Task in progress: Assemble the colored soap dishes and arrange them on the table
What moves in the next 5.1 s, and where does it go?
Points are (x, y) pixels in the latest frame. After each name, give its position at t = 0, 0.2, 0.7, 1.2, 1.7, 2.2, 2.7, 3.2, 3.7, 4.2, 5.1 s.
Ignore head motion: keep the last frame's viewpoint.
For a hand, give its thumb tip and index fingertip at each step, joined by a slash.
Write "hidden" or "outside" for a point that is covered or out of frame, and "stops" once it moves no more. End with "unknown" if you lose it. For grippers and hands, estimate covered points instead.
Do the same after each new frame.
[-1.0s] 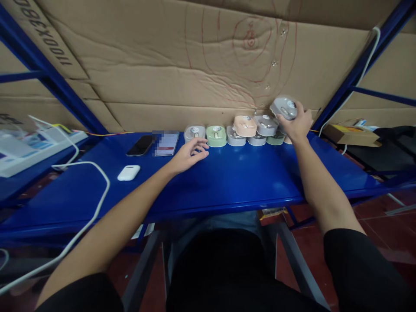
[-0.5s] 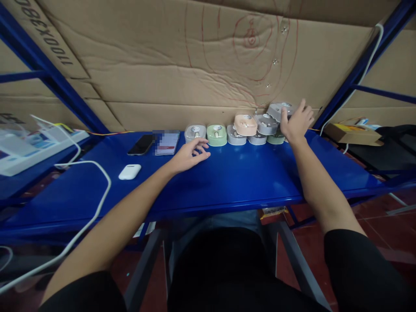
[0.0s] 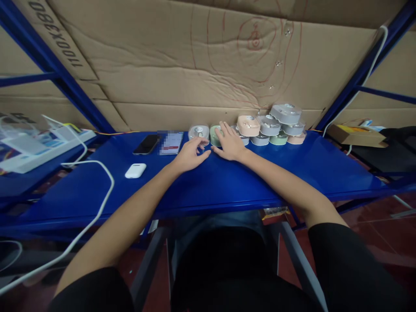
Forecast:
green slotted soap tray: (215, 136) (217, 138) (231, 167) (223, 164) (222, 156) (201, 125) (216, 140) (228, 165) stops
clear plastic lid with sticker: (216, 131) (219, 133) (228, 160) (221, 158) (246, 129) (249, 126) (251, 122) (252, 122) (250, 123) (232, 145) (229, 158)
white soap dish base: hidden hidden (233, 179) (225, 174) (224, 167) (224, 167) (224, 167) (224, 167) (229, 175) (232, 174) (233, 175)
left hand: (209, 152)/(209, 144) (209, 151)/(209, 144) (216, 166)/(215, 142) (218, 178)/(221, 147) (218, 167)/(220, 159) (199, 135)/(197, 134) (214, 153)/(211, 148) (222, 179)/(224, 162) (223, 180)/(228, 160) (224, 181)/(225, 152) (224, 179)/(219, 144)
right hand: (211, 148)/(213, 132) (214, 151)/(217, 135) (216, 166)/(219, 148) (223, 174)/(215, 148) (237, 142)/(243, 117) (239, 131)/(249, 113) (243, 127)/(255, 109) (244, 127)/(256, 111) (242, 128)/(255, 112) (230, 162)/(226, 135) (230, 174)/(221, 151)

